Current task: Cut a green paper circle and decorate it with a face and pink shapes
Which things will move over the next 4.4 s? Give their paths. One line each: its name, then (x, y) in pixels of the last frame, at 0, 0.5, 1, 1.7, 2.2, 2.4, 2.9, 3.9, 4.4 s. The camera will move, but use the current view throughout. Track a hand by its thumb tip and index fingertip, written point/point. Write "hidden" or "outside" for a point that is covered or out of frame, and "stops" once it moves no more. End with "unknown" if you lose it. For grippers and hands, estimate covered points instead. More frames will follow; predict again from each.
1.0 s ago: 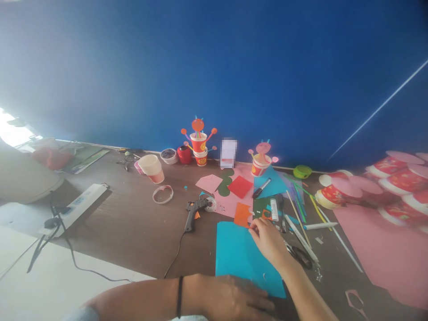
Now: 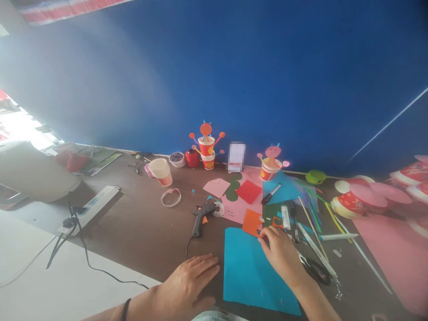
orange paper piece: (252, 223) (259, 239) (254, 222) (246, 196) stops
left hand: (212, 304)/(223, 270) (237, 295)/(246, 256) (233, 291)/(243, 255) (233, 291)/(244, 255) (237, 291)/(245, 254) (235, 291)/(245, 255) (231, 274)/(245, 252) (250, 262)/(262, 246) (252, 265)/(262, 248)
right hand: (260, 236)/(262, 240) (269, 257)/(272, 264) (276, 211)/(276, 213) (256, 246)/(254, 246) (261, 243)/(259, 242) (262, 242)/(259, 241) (265, 238)/(260, 240) (301, 223)/(299, 218) (287, 222)/(282, 213)

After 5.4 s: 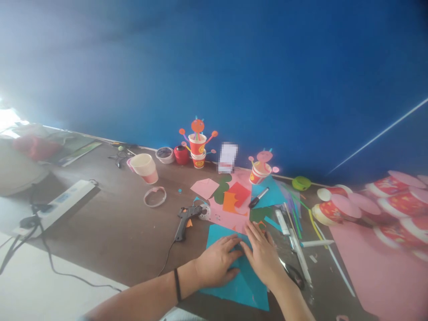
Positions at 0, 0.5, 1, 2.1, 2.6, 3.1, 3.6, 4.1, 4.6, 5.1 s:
orange paper piece: (230, 202) (230, 202) (230, 202) (230, 202) (252, 219) (272, 229) stops
turquoise paper sheet: (237, 267) (237, 267) (237, 267) (237, 267) (237, 267) (228, 275) (180, 241) (154, 206) stops
pink sheet with cut-out edges: (231, 214) (236, 218) (237, 220) (242, 221) (257, 224) (260, 224) (264, 219) (264, 219) (264, 219) (264, 213)
red paper square: (239, 193) (239, 193) (239, 193) (239, 193) (255, 204) (267, 209) stops
dark green paper sheet: (222, 191) (222, 191) (222, 191) (222, 191) (222, 191) (222, 191) (222, 191) (222, 191) (222, 191) (232, 204)
left hand: (236, 274)/(245, 252) (236, 274)/(244, 256) (240, 279)/(246, 257) (234, 305)/(240, 259) outside/(231, 264) (222, 314)/(235, 308) (141, 241)/(166, 230) (146, 218)/(157, 206) (166, 222)/(163, 201) (251, 269)/(245, 229)
right hand: (243, 242)/(243, 226) (248, 240)/(247, 227) (247, 244)/(247, 230) (251, 239)/(254, 231) (263, 238)/(270, 230) (254, 243)/(248, 231) (252, 241)/(256, 231) (251, 244)/(254, 235) (255, 239)/(259, 230) (257, 235)/(252, 221)

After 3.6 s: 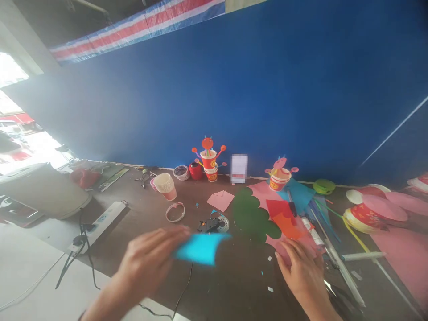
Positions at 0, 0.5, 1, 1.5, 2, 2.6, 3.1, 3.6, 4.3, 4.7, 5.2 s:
turquoise paper sheet: (202, 247) (177, 219) (173, 216) stops
pink sheet with cut-out edges: (289, 231) (289, 231) (289, 231) (286, 221) (287, 218) (287, 227) stops
dark green paper sheet: (251, 215) (251, 215) (251, 215) (251, 214) (252, 222) (253, 233) (257, 250) stops
black hot glue gun: (211, 226) (211, 226) (211, 226) (211, 226) (211, 226) (211, 226) (211, 226) (206, 229) (200, 224) (203, 223) (207, 221)
short white hot-glue stick: hidden hidden hidden hidden hidden hidden hidden hidden hidden (349, 275) (339, 257)
left hand: (170, 247)/(189, 237) (171, 231)/(179, 219) (188, 235)/(184, 214) (281, 286)/(268, 240) (282, 302)/(269, 255) outside/(282, 277) outside/(274, 302) (207, 240)/(199, 234) (201, 237)/(196, 231) stops
right hand: (278, 253)/(281, 242) (277, 257)/(279, 247) (281, 250)/(284, 241) (282, 247)/(275, 231) (287, 235)/(281, 222) (273, 246)/(267, 233) (293, 250)/(282, 238) (268, 283)/(262, 269) (283, 273)/(278, 265) (348, 252)/(353, 248) (350, 273)/(357, 281)

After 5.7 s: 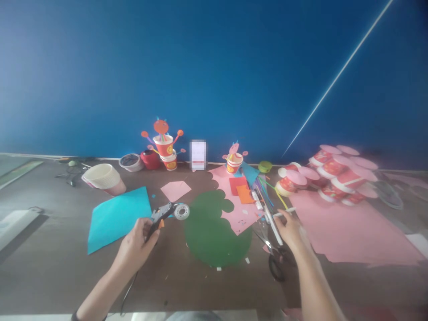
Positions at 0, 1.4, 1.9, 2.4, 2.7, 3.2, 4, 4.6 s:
black hot glue gun: (160, 215) (150, 219) (128, 216) (141, 215) stops
small white tape roll: (182, 211) (182, 211) (182, 211) (182, 211) (182, 211) (182, 211) (213, 258) (212, 261)
short white hot-glue stick: (276, 230) (269, 218) (174, 222) (153, 228) (155, 225) stops
left hand: (158, 231)/(152, 227) (149, 235)/(145, 230) (126, 232)/(119, 228) (137, 229)/(134, 223) (139, 231)/(137, 225) (170, 233)/(163, 212) (211, 274)/(217, 244) (199, 294)/(203, 249)
right hand: (277, 216)/(278, 210) (274, 229)/(276, 234) (179, 231)/(182, 234) (151, 238)/(157, 232) (166, 253)/(168, 250) (204, 254)/(207, 251) (228, 278)/(225, 264) (230, 277)/(225, 264)

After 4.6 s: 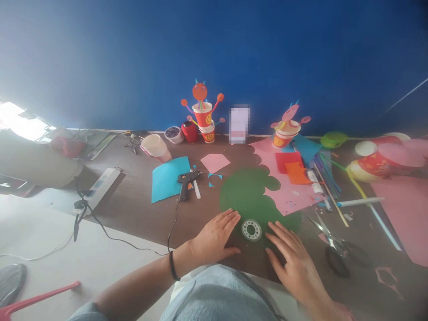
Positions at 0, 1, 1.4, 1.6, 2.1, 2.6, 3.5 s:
left hand: (238, 253)/(243, 218) (254, 248)/(255, 222) (255, 255)/(256, 220) (252, 252)/(255, 217) (241, 251)/(244, 213) (223, 248)/(234, 226) (218, 243)/(215, 251)
right hand: (270, 249)/(265, 236) (273, 246)/(267, 234) (273, 246)/(268, 234) (273, 246)/(268, 235) (274, 245)/(267, 233) (276, 244)/(267, 231) (379, 254)/(375, 249)

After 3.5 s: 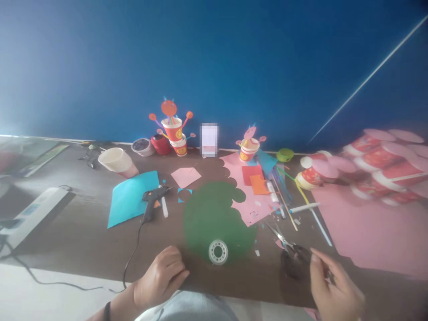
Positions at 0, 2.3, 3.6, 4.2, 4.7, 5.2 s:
slim black pen: (321, 265) outside (336, 236) (242, 212) (244, 219) (238, 232)
black pen cap: hidden outside (190, 216) (230, 244) (219, 241) hidden
left hand: (183, 269)/(179, 281) outside (194, 215)/(185, 236) (222, 251)/(216, 263) (218, 248)/(212, 261) (217, 255)/(210, 265)
right hand: (317, 257)/(315, 253) outside (345, 226)/(330, 238) (242, 204)/(242, 203) (247, 214)/(249, 215) (238, 225)/(241, 227)

